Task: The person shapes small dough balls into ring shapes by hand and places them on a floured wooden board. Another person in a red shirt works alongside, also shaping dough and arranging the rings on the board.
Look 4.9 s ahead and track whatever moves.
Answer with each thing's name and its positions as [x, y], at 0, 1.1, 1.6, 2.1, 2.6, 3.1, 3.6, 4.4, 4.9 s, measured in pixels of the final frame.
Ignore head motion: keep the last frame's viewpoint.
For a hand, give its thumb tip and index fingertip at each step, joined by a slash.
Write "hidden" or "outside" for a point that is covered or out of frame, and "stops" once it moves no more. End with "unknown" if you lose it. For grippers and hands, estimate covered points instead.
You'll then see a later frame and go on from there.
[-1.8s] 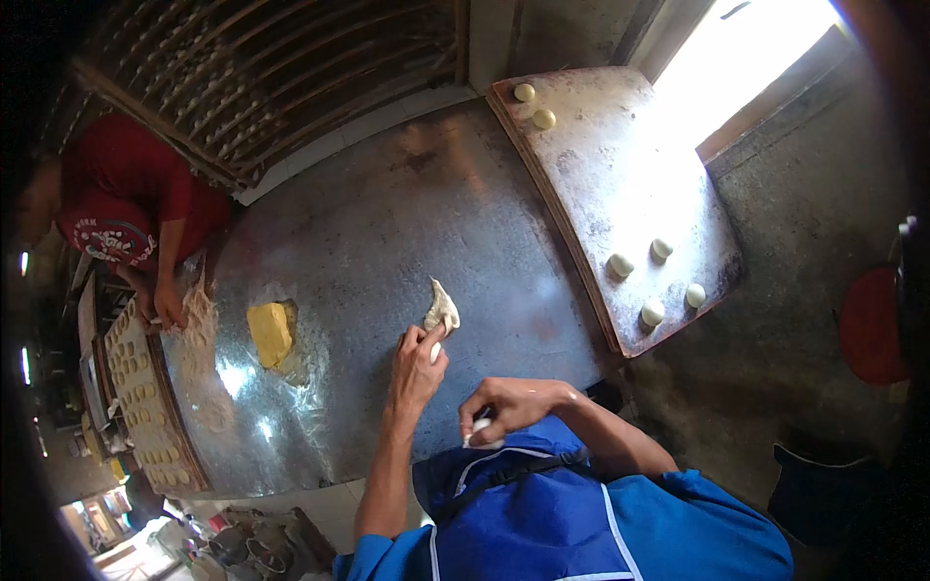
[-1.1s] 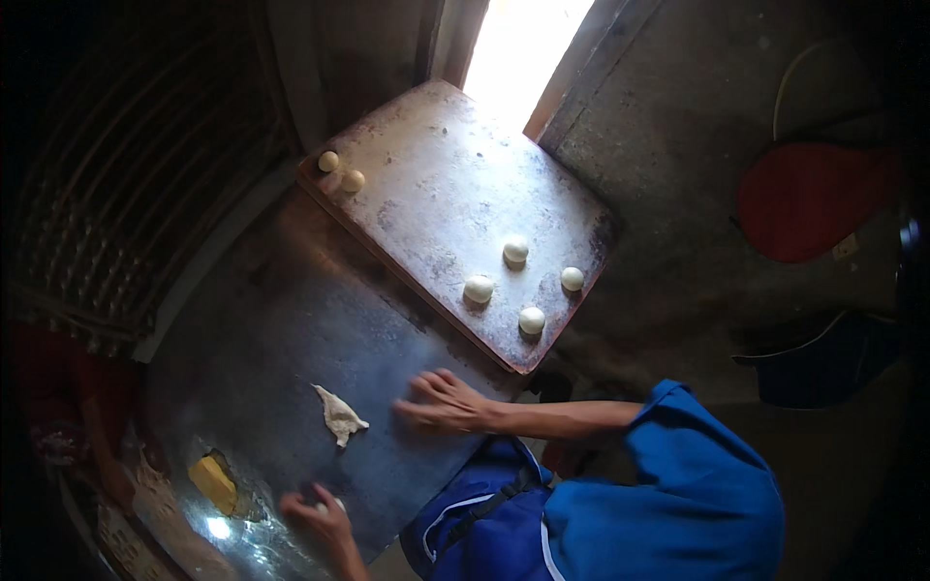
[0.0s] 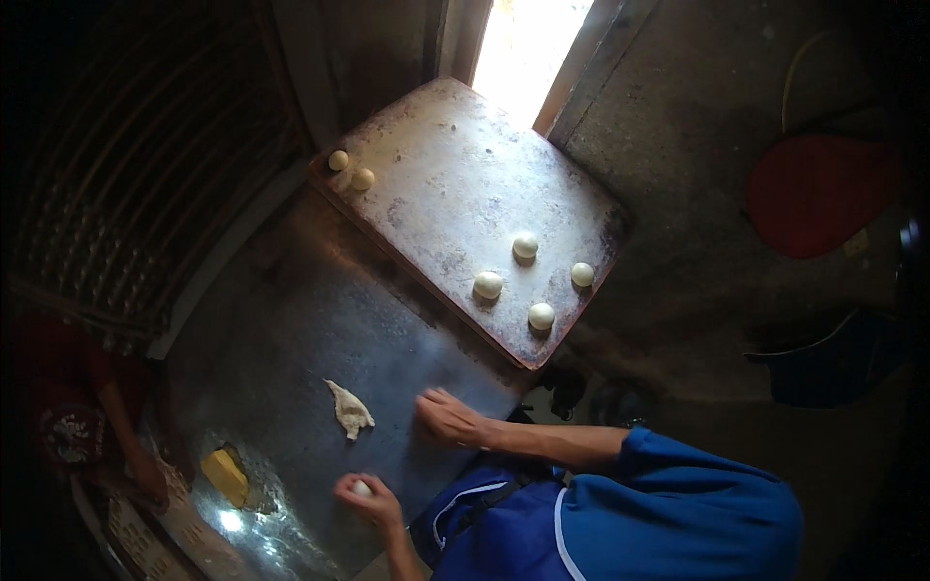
small dough ball: [360, 489] [563, 216] stops
small dough ball: [439, 417] [595, 241] stops
small dough ball: [488, 285] [488, 285] [451, 417] [461, 410] [431, 413] [452, 376] [469, 394] [487, 272] [487, 272]
leftover piece of dough: [350, 411] [350, 411] [350, 411] [350, 411] [350, 411] [350, 411] [350, 411] [348, 408] [365, 388]
left hand: [359, 477]/[353, 480] [568, 235]/[567, 180] [301, 505]/[280, 501] [325, 509]/[306, 508] [328, 509]/[311, 506] [324, 506]/[308, 502] [322, 507]/[306, 503] [326, 508]/[312, 504] [329, 506]/[319, 503]
right hand: [424, 424]/[426, 414] [603, 248]/[638, 218] [460, 419]/[449, 411] [449, 417]/[448, 403] [415, 420]/[419, 411] [442, 368]/[443, 368] [473, 406]/[463, 380] [359, 429]/[347, 389] [359, 393]/[369, 378]

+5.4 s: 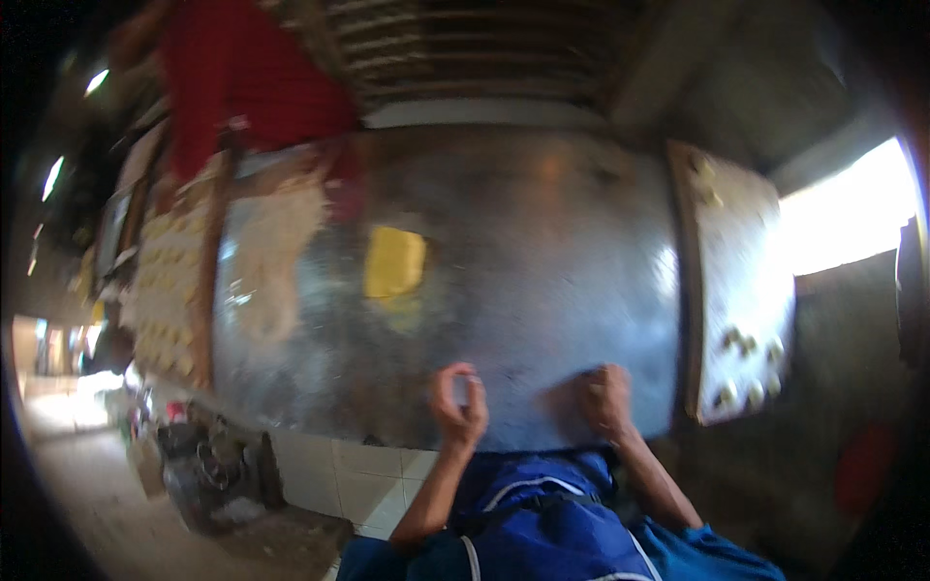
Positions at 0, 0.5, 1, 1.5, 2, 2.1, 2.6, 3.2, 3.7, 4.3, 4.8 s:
flat dough round: hidden [183, 361] [183, 361] [183, 361] [185, 363] [190, 362] [225, 306] [245, 292] stops
doughnut dough piece: hidden [184, 332] [184, 332] [184, 332] [200, 327] [200, 333] [290, 311] [250, 323] [244, 325] [208, 352] [199, 370]
left hand: [473, 377]/[469, 372] [334, 384]/[326, 346] [270, 498]/[293, 474] [177, 350]/[194, 322] [184, 359]/[179, 352] [193, 368]/[186, 358] [223, 313]/[215, 298] [255, 326]/[263, 315] [228, 318]/[239, 315] [202, 340]/[208, 343] [197, 353]/[201, 348]
right hand: [584, 385]/[591, 379] [408, 454]/[365, 401] [266, 291]/[275, 251] [174, 345]/[180, 316] [200, 332]/[198, 321] [197, 338]/[199, 325] [294, 301]/[297, 297] [246, 333]/[254, 311] [245, 316]/[257, 333] [204, 340]/[218, 348] [194, 365]/[203, 368]

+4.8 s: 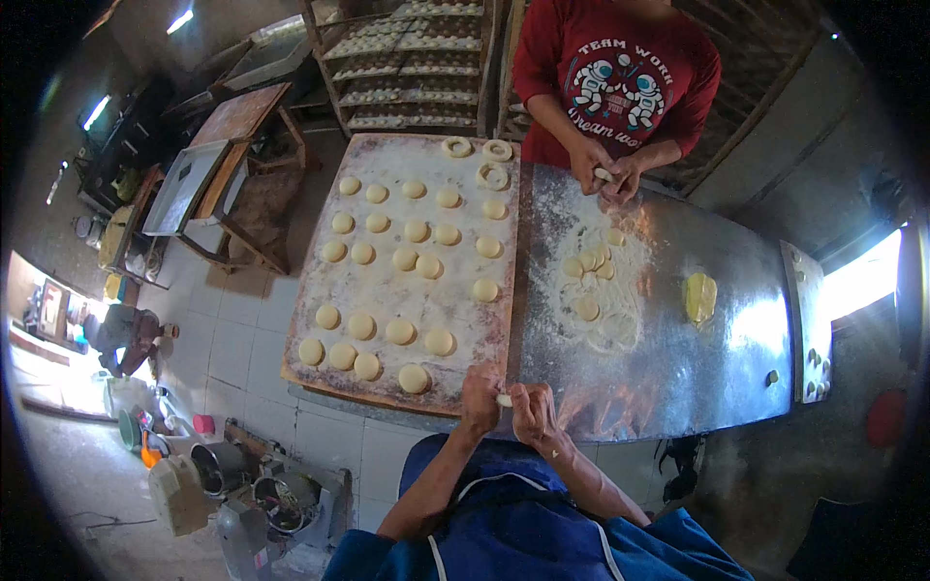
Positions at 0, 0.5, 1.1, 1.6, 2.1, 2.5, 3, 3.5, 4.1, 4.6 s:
doughnut dough piece: [504, 399] [481, 391] stops
doughnut dough piece: [439, 341] [439, 341] [476, 362] [606, 340] [614, 354] [591, 356] [541, 368] [504, 366] [485, 350] [487, 348]
doughnut dough piece: [414, 379] [414, 379] [420, 389] [585, 339] [585, 346] [585, 346] [585, 346] [585, 346] [584, 347] [601, 352]
left hand: [500, 376]/[499, 371] [465, 378]/[458, 371] [429, 392]/[416, 380] [597, 344]/[591, 331] [609, 361]/[599, 338] [580, 346]/[579, 346] [528, 342]/[525, 353] [501, 355]/[489, 358] [479, 341]/[470, 327] [598, 354]/[594, 348]
right hand: [511, 392]/[512, 396] [496, 386]/[507, 372] [480, 368]/[481, 349] [602, 350]/[612, 339] [624, 344]/[610, 331] [596, 337]/[580, 353] [552, 348]/[542, 369] [511, 356]/[503, 366] [589, 352]/[600, 335] [603, 358]/[613, 336]

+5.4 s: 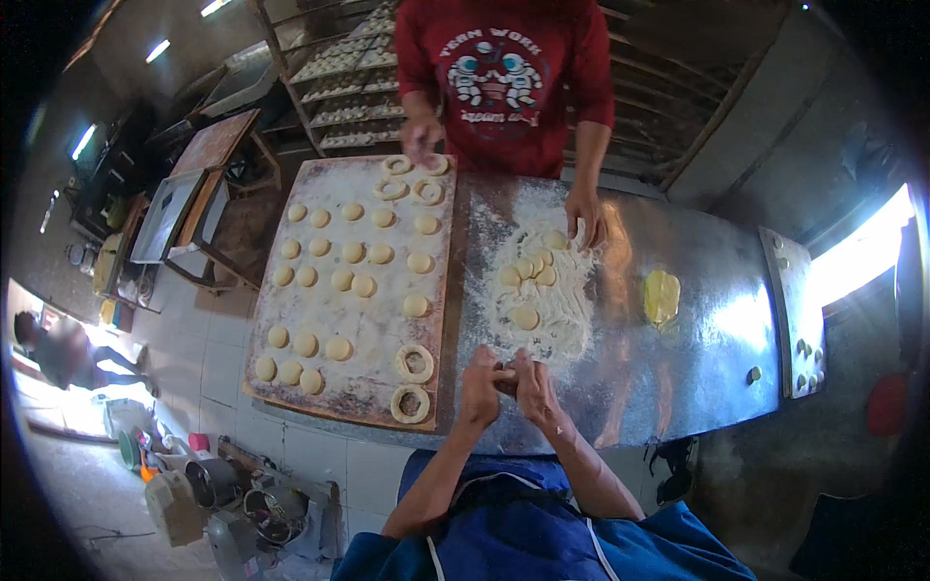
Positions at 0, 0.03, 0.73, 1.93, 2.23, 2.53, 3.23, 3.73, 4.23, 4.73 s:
doughnut dough piece: [506, 373] [505, 374] [380, 391] [365, 393] stops
doughnut dough piece: [337, 349] [337, 349] [337, 349] [523, 344] [570, 347] [562, 354] [531, 365] [477, 368] [377, 348] [373, 343]
doughnut dough piece: [311, 381] [311, 381] [311, 381] [409, 365] [533, 337] stops
left hand: [482, 356]/[495, 371] [483, 356]/[491, 372] [351, 379]/[365, 388] [415, 372]/[404, 355] [548, 352]/[540, 332] [563, 356]/[561, 348] [514, 346]/[518, 355] [459, 345]/[468, 361] [361, 329]/[358, 333] [399, 334]/[386, 321]
right hand: [519, 348]/[504, 374] [514, 349]/[502, 375] [390, 405]/[394, 375] [513, 353]/[520, 335] [575, 348]/[587, 343] [565, 363]/[582, 340] [550, 342]/[533, 361] [479, 355]/[483, 372] [401, 354]/[410, 332] [540, 343]/[554, 331]

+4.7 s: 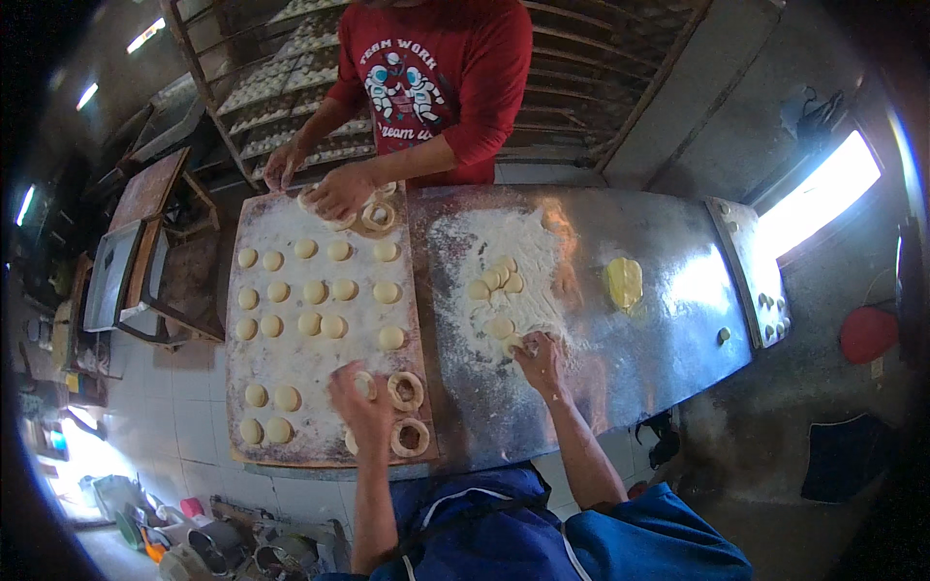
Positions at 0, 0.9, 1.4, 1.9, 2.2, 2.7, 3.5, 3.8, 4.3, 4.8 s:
doughnut dough piece: [514, 347] [531, 361] [503, 375] [429, 409] [383, 427] [334, 465] [324, 447] stops
doughnut dough piece: [286, 398] [286, 398] [286, 398] [286, 398] [286, 398] [286, 398] [322, 410] [520, 351] [536, 363] [527, 378]
doughnut dough piece: [278, 430] [278, 430] [278, 430] [278, 430] [278, 430] [278, 430] [281, 433] [378, 391] [514, 348] [514, 348]
left hand: [383, 377]/[366, 366] [510, 354]/[520, 346] [487, 365]/[488, 371] [414, 392]/[413, 400] [351, 410]/[369, 417] [305, 448]/[321, 448] [287, 437]/[269, 431] [386, 396]/[368, 386] [534, 367]/[529, 356] [520, 375]/[519, 367]
right hand: [518, 354]/[529, 339] [543, 342]/[535, 348] [506, 355]/[498, 373] [424, 398]/[419, 402] [383, 419]/[386, 425] [333, 464]/[336, 452] [335, 412]/[335, 392] [519, 353]/[524, 341] [542, 368]/[551, 346] [539, 354]/[528, 366]

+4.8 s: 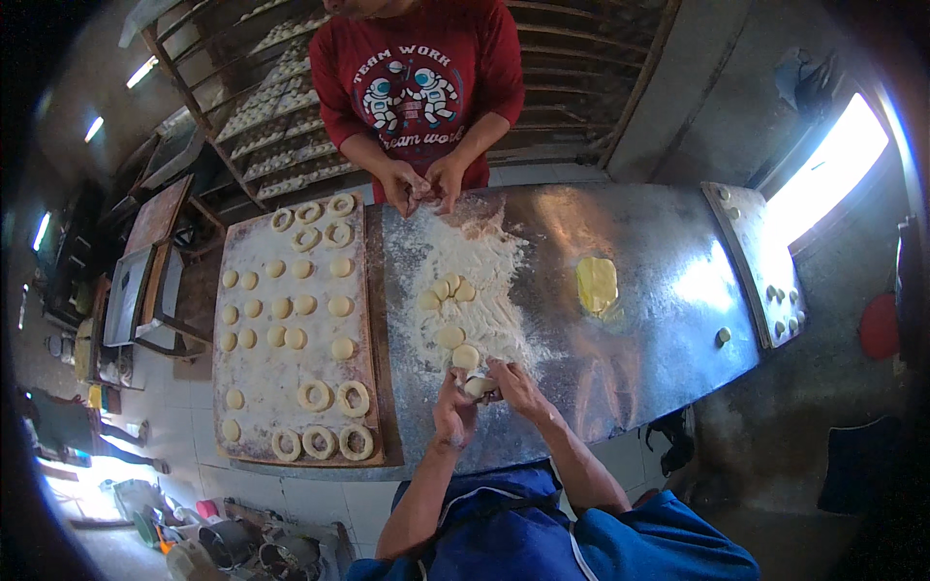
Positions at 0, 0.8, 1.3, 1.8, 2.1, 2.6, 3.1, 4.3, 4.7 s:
doughnut dough piece: [477, 386] [421, 402] [317, 426] [288, 403] stops
doughnut dough piece: [465, 356] [465, 356] [465, 356] [465, 356] [465, 356] [464, 366] [483, 381] [371, 409] [304, 433]
left hand: [464, 384]/[466, 375] [404, 385]/[412, 393] [311, 412]/[319, 416] [286, 396]/[277, 393] [281, 440]/[272, 436] [409, 399]/[409, 389] [479, 386]/[478, 376] [350, 402]/[355, 407] [279, 420]/[296, 429]
right hand: [497, 361]/[488, 374] [421, 384]/[422, 402] [310, 427]/[316, 425] [357, 403]/[356, 377] [483, 364]/[490, 347] [469, 370]/[482, 356] [487, 389]/[501, 357] [360, 408]/[360, 401] [299, 434]/[289, 427]

